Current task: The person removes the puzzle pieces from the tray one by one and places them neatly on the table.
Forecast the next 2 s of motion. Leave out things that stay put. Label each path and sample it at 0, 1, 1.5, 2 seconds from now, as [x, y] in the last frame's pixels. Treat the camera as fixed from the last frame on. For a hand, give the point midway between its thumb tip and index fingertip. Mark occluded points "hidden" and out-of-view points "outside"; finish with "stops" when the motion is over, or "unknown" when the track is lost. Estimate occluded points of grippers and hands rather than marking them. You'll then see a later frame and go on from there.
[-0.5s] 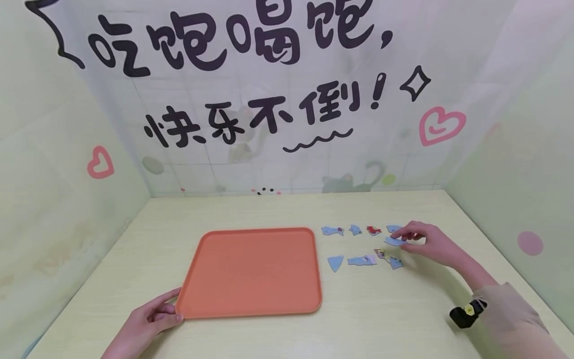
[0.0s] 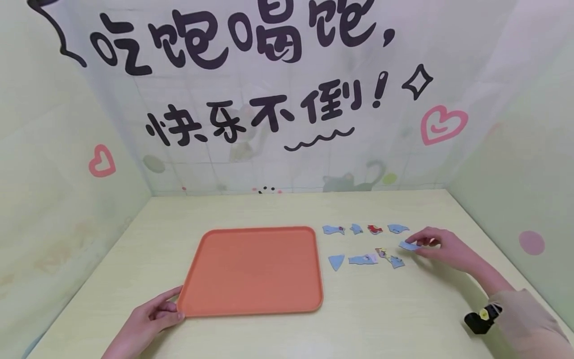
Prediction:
curved light blue puzzle piece: [409, 246] [416, 257] stops
right hand: [399, 246] [407, 255] stops

